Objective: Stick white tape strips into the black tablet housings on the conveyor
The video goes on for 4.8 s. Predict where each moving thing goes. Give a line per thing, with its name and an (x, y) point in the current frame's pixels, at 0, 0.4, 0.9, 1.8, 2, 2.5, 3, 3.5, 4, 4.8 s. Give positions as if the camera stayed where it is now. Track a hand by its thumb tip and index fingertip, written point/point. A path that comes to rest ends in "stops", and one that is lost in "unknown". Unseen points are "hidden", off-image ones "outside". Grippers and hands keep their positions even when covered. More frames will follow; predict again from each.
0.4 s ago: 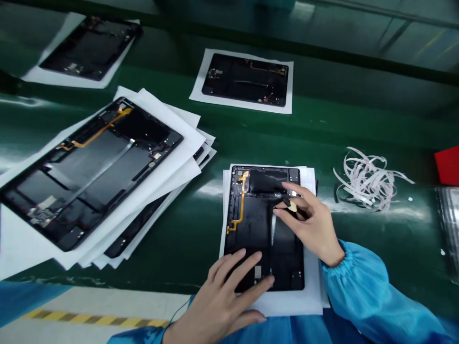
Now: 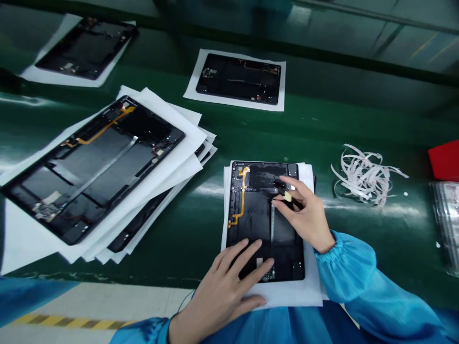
black tablet housing on white sheet: (265, 222) (265, 222) (265, 222) (265, 222) (265, 222) (265, 222) (265, 222) (267, 222) (273, 191) (252, 57)
black tablet housing on white sheet: (240, 78) (240, 78) (240, 78) (240, 78) (240, 78) (240, 78) (240, 78) (240, 78) (240, 78) (145, 52)
black tweezers with yellowish tape band: (288, 197) (285, 197) (283, 199) (283, 199) (281, 199) (280, 200) (281, 239) (328, 214) (335, 205) (314, 76)
left hand: (264, 294)/(272, 262) (270, 292)/(273, 264) (275, 302)/(269, 260) (269, 279)/(270, 261) (268, 278)/(269, 261) (270, 283)/(274, 226) (244, 204)/(242, 195) (233, 207)/(232, 209) (226, 162)/(226, 164) (219, 73)/(212, 65)
right hand: (275, 201)/(277, 178) (275, 201)/(275, 178) (275, 201)/(275, 179) (275, 200)/(272, 184) (275, 201)/(271, 184) (279, 202)/(271, 182) (276, 228)/(270, 213) (308, 211)/(312, 213) (316, 197)/(329, 202) (307, 79)/(308, 78)

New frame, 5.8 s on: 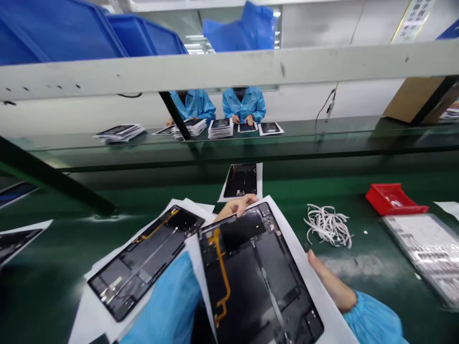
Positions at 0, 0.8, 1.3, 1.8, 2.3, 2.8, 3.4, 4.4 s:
black tweezers with yellowish tape band: (273, 222) (322, 248) (306, 245) (307, 242) (305, 242) (308, 243) (296, 232) (292, 336)
left hand: (242, 217)/(238, 217) (278, 240)/(281, 235) (275, 245)/(276, 248) (274, 246)/(276, 248) (273, 246)/(276, 247) (275, 245)/(276, 246) (255, 235)/(258, 230) (276, 317)/(284, 331)
right hand: (293, 254)/(285, 254) (312, 238)/(301, 250) (291, 244)/(290, 245) (291, 243)/(290, 242) (291, 245)/(288, 244) (294, 245)/(291, 244) (288, 231)/(281, 233) (297, 322)/(277, 310)

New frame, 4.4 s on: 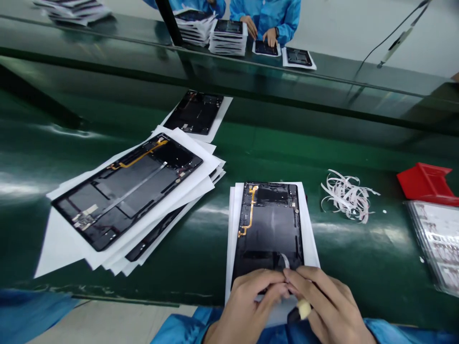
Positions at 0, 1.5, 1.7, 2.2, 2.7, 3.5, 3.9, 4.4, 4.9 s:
black tweezers with yellowish tape band: (303, 309) (381, 211) (343, 228) (293, 217) (283, 216) (280, 216) (279, 216) (299, 211) (288, 248)
white tape backing strip: (285, 262) (362, 193) hidden hidden hidden hidden hidden hidden hidden
left hand: (282, 280)/(289, 293) (279, 290)/(304, 288) (292, 231)/(292, 231) (274, 279)/(278, 258) (277, 314)/(277, 276) (271, 300)/(277, 277) (270, 299)/(278, 277) (276, 275)/(278, 233) (266, 223)/(270, 201)
right hand: (310, 296)/(286, 277) (376, 207)/(373, 196) (326, 219)/(324, 201) (276, 216)/(280, 216) (279, 213)/(273, 215) (282, 214)/(273, 214) (282, 215)/(272, 214) (288, 204)/(288, 200) (283, 239)/(275, 238)

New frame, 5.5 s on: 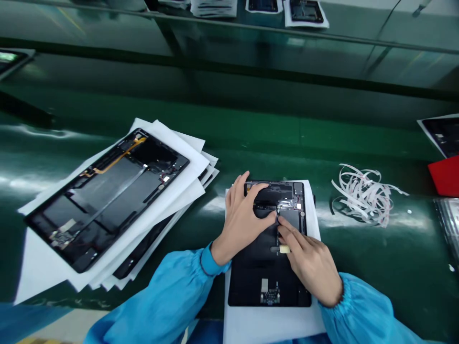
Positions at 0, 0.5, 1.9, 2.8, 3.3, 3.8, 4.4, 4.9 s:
black tablet housing on white sheet: (270, 243) (271, 241) (207, 101) stops
black tweezers with yellowish tape band: (284, 249) (325, 249) (368, 228) (343, 238) (337, 236) (345, 238) (353, 223) (306, 261)
left hand: (269, 210)/(267, 188) (224, 255)/(227, 257) (268, 140)/(269, 131) (295, 218)/(297, 222) (294, 218)/(298, 222) (295, 219)/(298, 223) (286, 216)/(294, 210) (277, 289)/(286, 287)
right hand: (291, 242)/(276, 232) (319, 245)/(316, 237) (356, 218)/(336, 227) (322, 228)/(318, 230) (316, 227)/(314, 229) (322, 229)/(318, 230) (337, 219)/(320, 219) (297, 258)/(293, 260)

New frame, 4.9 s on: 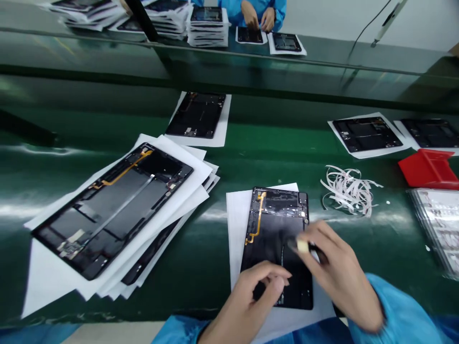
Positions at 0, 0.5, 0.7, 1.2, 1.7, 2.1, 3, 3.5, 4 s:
black tweezers with yellowish tape band: (303, 247) (310, 311) (315, 312) (307, 244) (383, 210) (312, 246) (295, 226) stops
white tape backing strip: hidden (293, 274) (300, 268) (293, 257) (366, 192) hidden hidden hidden hidden
left hand: (280, 276)/(288, 276) (296, 287)/(300, 289) (302, 287)/(315, 283) unknown
right hand: (295, 244)/(292, 247) (326, 304)/(295, 280) (331, 304)/(303, 275) (323, 246)/(305, 237) (377, 209)/(374, 192) (292, 247)/(289, 215) (288, 224)/(282, 224) stops

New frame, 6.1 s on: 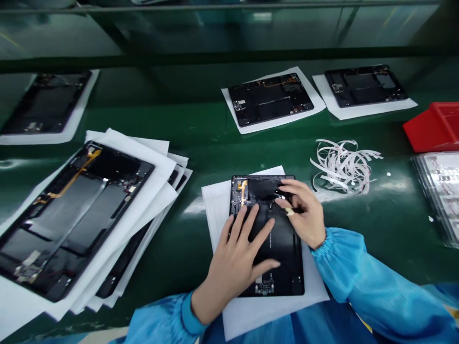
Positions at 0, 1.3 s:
black tweezers with yellowish tape band: (289, 210) (303, 206)
left hand: (276, 257)/(274, 220) (205, 236)/(199, 210)
right hand: (280, 201)/(277, 192) (298, 199)/(295, 192)

